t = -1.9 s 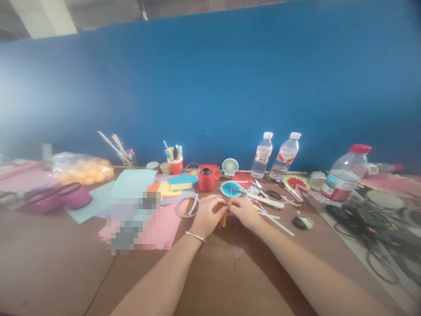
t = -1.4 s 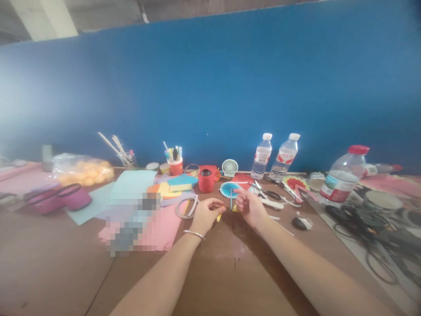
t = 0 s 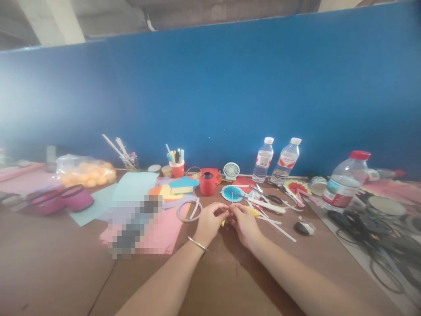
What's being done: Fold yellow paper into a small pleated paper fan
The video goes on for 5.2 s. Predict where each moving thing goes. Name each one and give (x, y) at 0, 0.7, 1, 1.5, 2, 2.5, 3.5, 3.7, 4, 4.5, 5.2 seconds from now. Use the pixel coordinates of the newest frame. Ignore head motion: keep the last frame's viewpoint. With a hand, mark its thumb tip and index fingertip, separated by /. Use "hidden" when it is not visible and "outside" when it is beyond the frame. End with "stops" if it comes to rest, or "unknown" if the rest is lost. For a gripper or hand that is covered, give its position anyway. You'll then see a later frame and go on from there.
folded yellow pleated paper strip: (224, 219) (226, 221) (226, 221) (227, 223) (227, 225) (228, 230) (228, 227) (228, 228) (226, 226) (223, 221) (224, 221)
left hand: (230, 214)/(230, 209) (227, 215)/(229, 198) (227, 214)/(220, 191) (229, 214)/(214, 188) (230, 217)/(214, 189) (228, 222)/(223, 191) (229, 218)/(222, 199) (228, 219)/(227, 206) (229, 213)/(230, 210) stops

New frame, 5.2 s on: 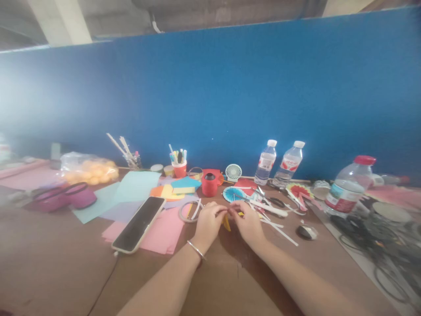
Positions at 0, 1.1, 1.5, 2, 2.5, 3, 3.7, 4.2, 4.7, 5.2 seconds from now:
folded yellow pleated paper strip: (226, 222) (227, 220) (226, 220) (226, 222) (220, 214) (222, 218) (224, 211) (229, 210) stops
left hand: (226, 211)/(229, 212) (225, 208)/(227, 213) (225, 208)/(226, 212) (225, 211)/(228, 213) (216, 203)/(218, 206) (220, 205)/(222, 207) (210, 201)/(210, 198) (213, 205)/(214, 202) (218, 209)/(221, 209) (218, 209)/(221, 208)
right hand: (233, 210)/(231, 207) (234, 212)/(230, 213) (229, 212)/(228, 212) (232, 213)/(232, 216) (242, 203)/(248, 212) (232, 209)/(231, 216) (242, 209)/(244, 217) (245, 206)/(245, 213) (244, 205)/(242, 201) (244, 208)/(236, 206)

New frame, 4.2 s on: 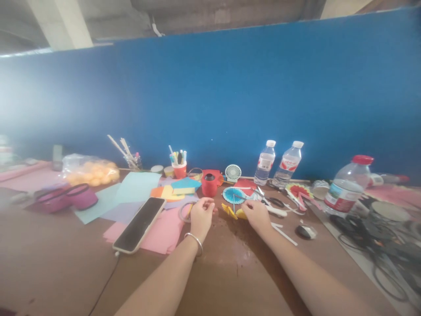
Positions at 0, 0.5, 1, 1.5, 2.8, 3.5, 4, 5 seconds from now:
folded yellow pleated paper strip: (228, 211) (231, 211) (230, 210) (228, 208) (225, 225) (228, 219) (229, 220) (224, 224)
left hand: (213, 205)/(214, 202) (217, 209)/(220, 209) (217, 209)/(220, 209) (219, 205)/(222, 204) (230, 213)/(231, 214) (224, 208)/(225, 210) (225, 210)/(225, 211) (228, 210)/(229, 213)
right hand: (244, 206)/(244, 213) (243, 205)/(242, 201) (243, 208)/(236, 206) (237, 200)/(236, 198) (231, 208)/(231, 209) (231, 208)/(234, 203) (232, 212)/(231, 210) (233, 212)/(230, 207)

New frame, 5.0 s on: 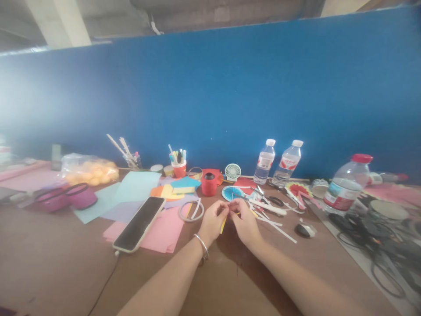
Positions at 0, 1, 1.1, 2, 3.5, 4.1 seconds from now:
folded yellow pleated paper strip: (224, 223) (227, 221) (228, 221) (228, 219) (219, 215) (222, 219)
left hand: (228, 209)/(229, 212) (226, 211)/(229, 208) (227, 211)/(230, 210) (224, 208)/(227, 213) (217, 203)/(218, 209) (220, 206)/(221, 210)
right hand: (233, 211)/(230, 206) (232, 211)/(226, 212) (233, 211)/(227, 212) (232, 211)/(227, 214) (237, 209)/(237, 215) (229, 213)/(227, 218)

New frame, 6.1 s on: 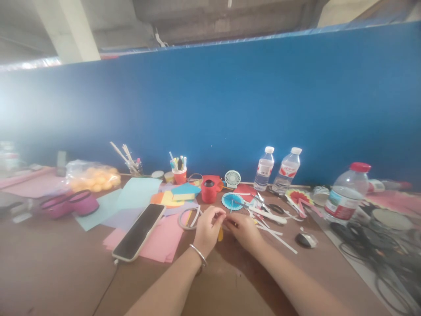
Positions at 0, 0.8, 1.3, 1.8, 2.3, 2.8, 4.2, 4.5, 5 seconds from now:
folded yellow pleated paper strip: (221, 232) (226, 222) (220, 221) (222, 222) (223, 222) (222, 224) (218, 226) (219, 225) (224, 228)
left hand: (222, 215)/(225, 215) (233, 224)/(230, 212) (224, 217)/(227, 218) (225, 219)/(227, 219) (221, 217)/(225, 219) (226, 223)/(232, 219) (224, 218)/(227, 210) (224, 217)/(227, 212) (221, 220)/(227, 212)
right hand: (226, 221)/(221, 221) (233, 209)/(233, 214) (240, 204)/(238, 207) (231, 218)/(224, 208) (231, 217)/(229, 219) (234, 211)/(233, 216) (259, 207)/(258, 205) (263, 200)/(258, 200) (262, 225)/(254, 220)

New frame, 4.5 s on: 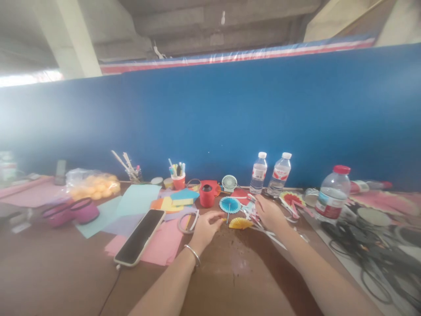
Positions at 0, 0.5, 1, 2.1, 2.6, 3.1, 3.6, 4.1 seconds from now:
right hand: (258, 202)/(254, 202) (258, 227)/(251, 222) (252, 228)/(247, 225) (251, 230)/(247, 227) (251, 232)/(245, 227) (252, 232)/(245, 226) (252, 234)/(244, 226) (254, 235)/(243, 226)

